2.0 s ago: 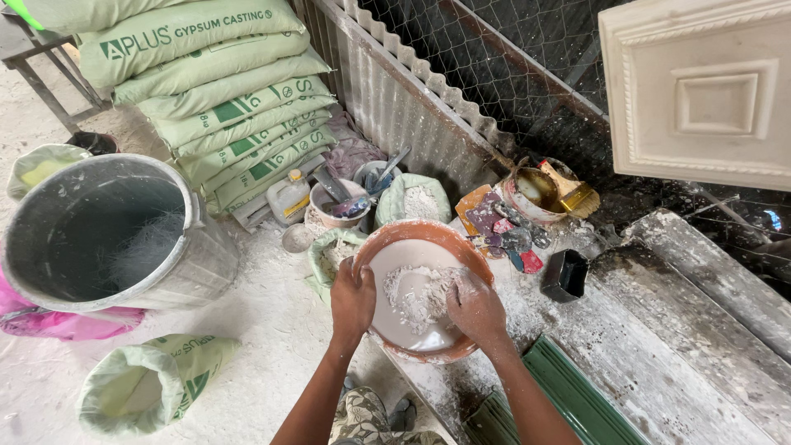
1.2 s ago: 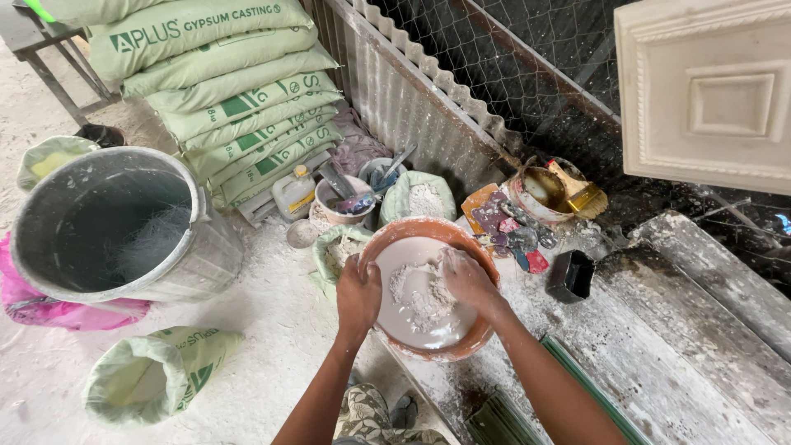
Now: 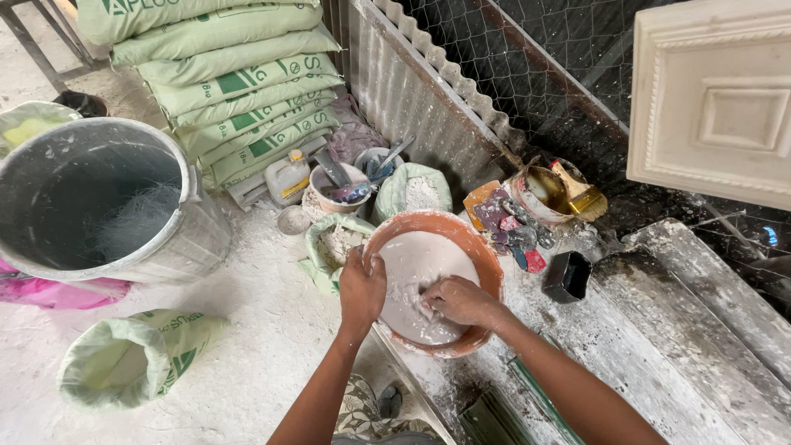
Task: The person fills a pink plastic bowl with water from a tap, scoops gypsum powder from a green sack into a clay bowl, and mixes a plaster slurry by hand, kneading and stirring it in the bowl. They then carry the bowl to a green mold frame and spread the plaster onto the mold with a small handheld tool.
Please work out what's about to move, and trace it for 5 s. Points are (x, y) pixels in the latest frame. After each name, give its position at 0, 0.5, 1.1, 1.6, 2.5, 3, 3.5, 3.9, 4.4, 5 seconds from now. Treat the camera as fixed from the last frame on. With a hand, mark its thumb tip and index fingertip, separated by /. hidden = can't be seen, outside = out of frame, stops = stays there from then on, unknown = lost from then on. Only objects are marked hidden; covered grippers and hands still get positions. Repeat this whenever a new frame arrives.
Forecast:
left hand: (377, 256)/(368, 249) (379, 255)/(373, 256) (378, 257)/(375, 255) (377, 258)/(374, 251) (377, 256)/(373, 248) (377, 257)/(373, 252) (378, 259)/(371, 251) (377, 267)/(372, 260) (385, 276)/(374, 263) (387, 284)/(373, 264)
right hand: (426, 305)/(426, 305) (430, 253)/(428, 262) (418, 257)/(413, 267) (409, 315)/(418, 315) (437, 294)/(437, 296) (416, 291)/(416, 292) (413, 290)/(410, 292) (409, 311)/(411, 310) (443, 319)/(441, 315) (446, 317)/(445, 305)

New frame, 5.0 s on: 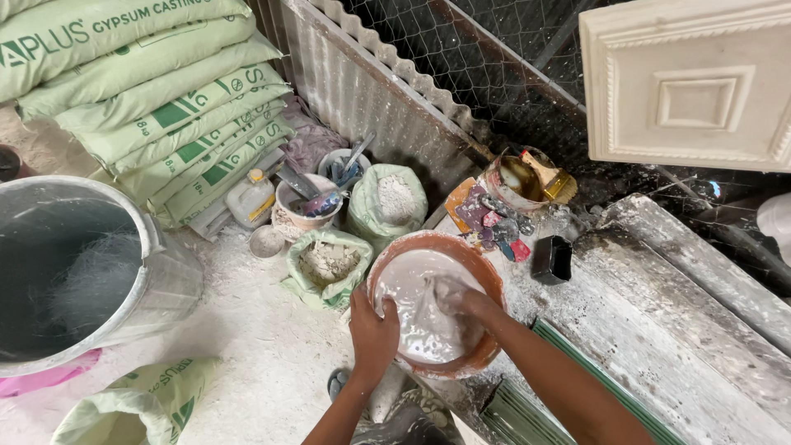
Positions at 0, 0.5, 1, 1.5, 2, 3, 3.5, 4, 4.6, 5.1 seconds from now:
right hand: (441, 309)/(437, 298) (433, 320)/(430, 303) (395, 317)/(392, 298) (405, 316)/(409, 309) (416, 312)/(418, 308) (411, 307)/(414, 307) (394, 296)/(393, 293) (409, 289)/(406, 273) (409, 319)/(409, 308) (427, 319)/(430, 315)

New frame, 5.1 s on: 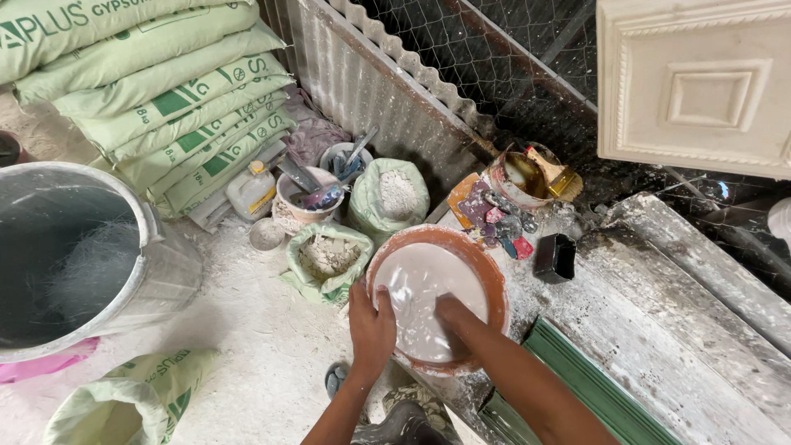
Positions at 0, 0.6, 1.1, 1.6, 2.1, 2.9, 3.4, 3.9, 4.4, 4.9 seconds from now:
right hand: (426, 316)/(430, 312) (435, 315)/(436, 314) (415, 289)/(417, 288) (400, 283)/(411, 297) (408, 301)/(414, 306) (406, 306)/(412, 308) (401, 310)/(407, 309) (402, 280)/(410, 285) (399, 296)/(406, 303) (406, 318)/(410, 319)

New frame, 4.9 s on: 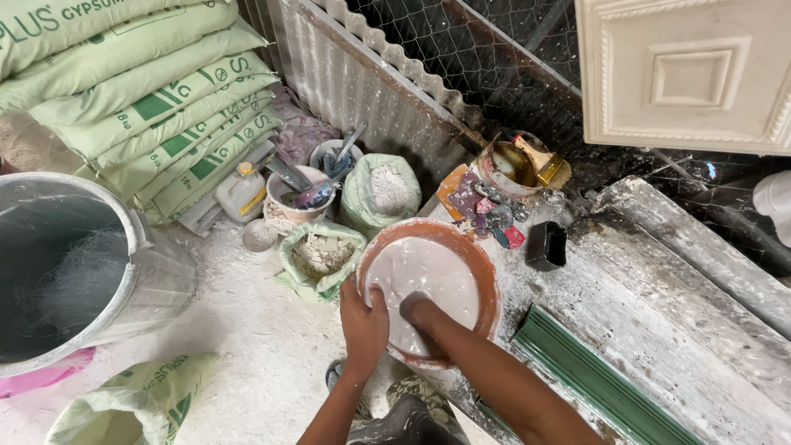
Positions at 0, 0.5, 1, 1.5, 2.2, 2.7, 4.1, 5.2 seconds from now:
left hand: (374, 288)/(357, 273) (376, 286)/(359, 272) (377, 288)/(360, 272) (377, 287)/(360, 273) (376, 288)/(362, 273) (364, 286)/(357, 276) (348, 277)/(344, 271) (353, 274)/(347, 268)
right hand: (403, 312)/(407, 314) (423, 303)/(423, 305) (417, 306)/(416, 308) (406, 292)/(408, 290) (406, 296)/(420, 298) (391, 315)/(403, 313) (394, 338)/(392, 318) (392, 301)/(394, 303)

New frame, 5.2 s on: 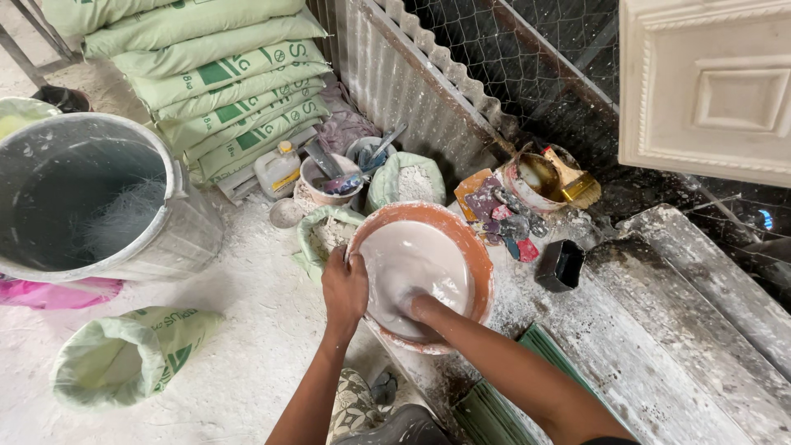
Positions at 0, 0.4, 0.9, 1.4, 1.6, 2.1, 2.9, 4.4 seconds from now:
right hand: (396, 300)/(398, 302) (389, 286)/(391, 288) (394, 279)/(396, 280) (402, 294)/(404, 295) (399, 289)/(401, 289) (414, 287)/(417, 287) (402, 292)/(405, 293) (420, 318)/(421, 309)

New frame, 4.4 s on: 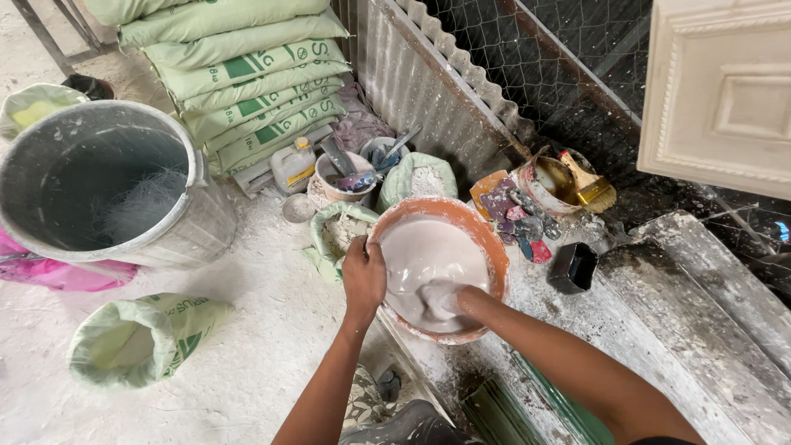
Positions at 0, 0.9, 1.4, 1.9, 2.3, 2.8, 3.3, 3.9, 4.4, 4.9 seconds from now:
left hand: (371, 241)/(371, 244) (370, 242)/(372, 241) (372, 242)/(371, 240) (374, 244)/(373, 241) (378, 249)/(375, 243) (382, 257)/(379, 252) stops
right hand: (429, 316)/(430, 307) (420, 304)/(421, 304) (429, 284)/(427, 281) (426, 308)/(427, 307) (421, 300)/(423, 298) (427, 306)/(428, 303) (419, 317)/(421, 317) (428, 306)/(431, 304) (426, 333)/(430, 333) (410, 306)/(417, 313)

